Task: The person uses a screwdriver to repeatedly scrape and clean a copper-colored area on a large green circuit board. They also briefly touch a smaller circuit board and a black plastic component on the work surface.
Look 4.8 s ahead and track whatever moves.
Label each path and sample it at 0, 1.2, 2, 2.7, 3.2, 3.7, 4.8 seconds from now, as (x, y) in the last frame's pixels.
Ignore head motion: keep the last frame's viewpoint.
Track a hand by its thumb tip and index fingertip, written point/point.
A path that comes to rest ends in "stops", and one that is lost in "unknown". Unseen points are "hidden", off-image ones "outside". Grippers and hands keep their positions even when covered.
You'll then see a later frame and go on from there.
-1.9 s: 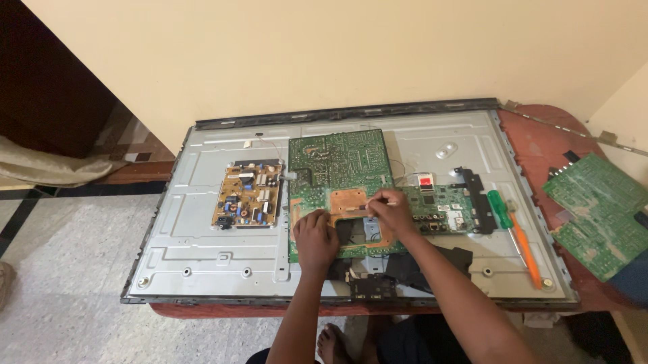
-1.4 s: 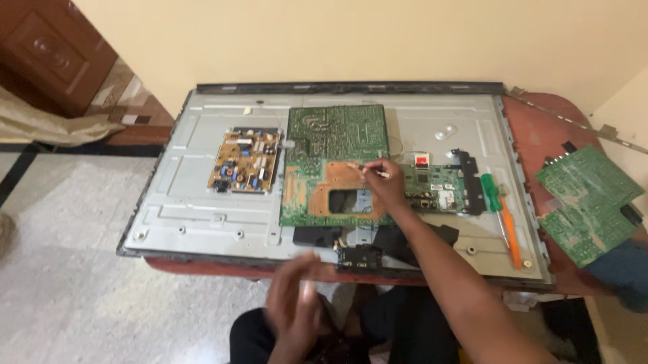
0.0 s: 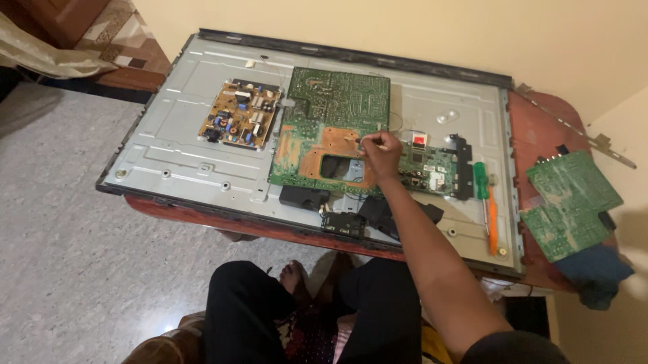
small thin screwdriver: (369, 143) (355, 145) (355, 143) (318, 164) hidden hidden hidden
left hand: (343, 293)/(343, 261) (321, 193)/(312, 169) (318, 195)/(312, 172) (318, 196)/(308, 176) (318, 195)/(309, 172) (318, 194)/(310, 177) (316, 193)/(311, 168)
right hand: (364, 140)/(363, 140) (353, 144)/(355, 144) (347, 144)/(348, 142) (308, 155)/(314, 152) (318, 169)/(320, 150) (315, 162)/(320, 157) (325, 155)/(328, 148)

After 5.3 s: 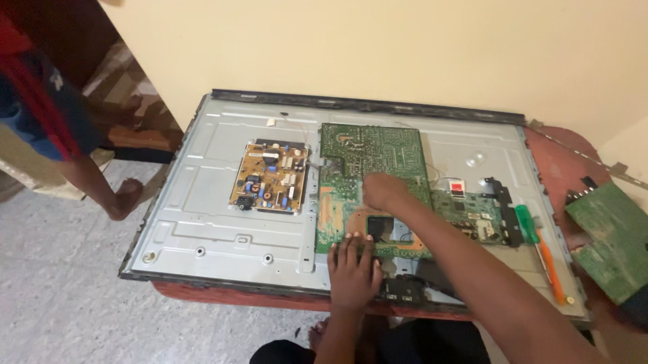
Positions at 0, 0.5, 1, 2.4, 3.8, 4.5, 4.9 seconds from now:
small thin screwdriver: hidden hidden hidden (367, 202) (386, 357) (386, 327) (398, 277)
left hand: (375, 261)/(367, 235) (381, 266)/(364, 226) (383, 265)/(367, 227) (383, 260)/(366, 223) (369, 342)/(362, 318) (352, 320)/(353, 313) (355, 266)/(354, 257)
right hand: (367, 191)/(369, 188) (367, 193)/(370, 193) (368, 198)/(365, 189) (366, 203)/(365, 199) outside/(397, 347) (420, 350)/(411, 336) (383, 273)/(383, 265)

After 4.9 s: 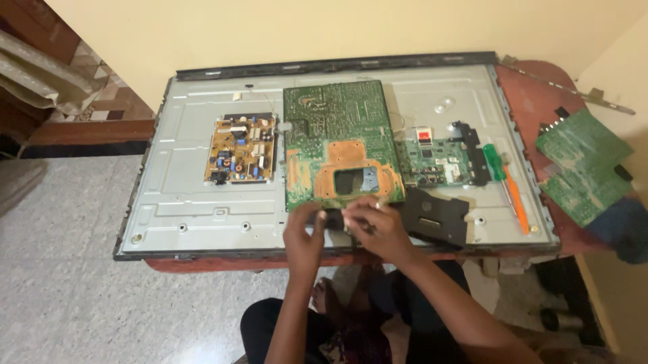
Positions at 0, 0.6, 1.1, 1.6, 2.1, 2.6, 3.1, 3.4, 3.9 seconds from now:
small thin screwdriver: (360, 221) (359, 169) (362, 157) (363, 154) (367, 160) (371, 165) (364, 160) (359, 165) (369, 160)
left hand: (322, 217)/(321, 209) (335, 182)/(327, 164) (340, 171)/(337, 165) (360, 170)/(360, 169) (336, 181)/(326, 163) (336, 180)/(326, 163) (336, 179)/(327, 159) (335, 183)/(331, 162) (335, 181)/(324, 169)
right hand: (347, 220)/(346, 212) (356, 175)/(354, 166) (350, 178)/(347, 161) (347, 184)/(344, 159) (350, 175)/(355, 162) (364, 163)/(366, 156) (364, 165)/(364, 158) (366, 168)/(362, 162) (364, 161)/(362, 157)

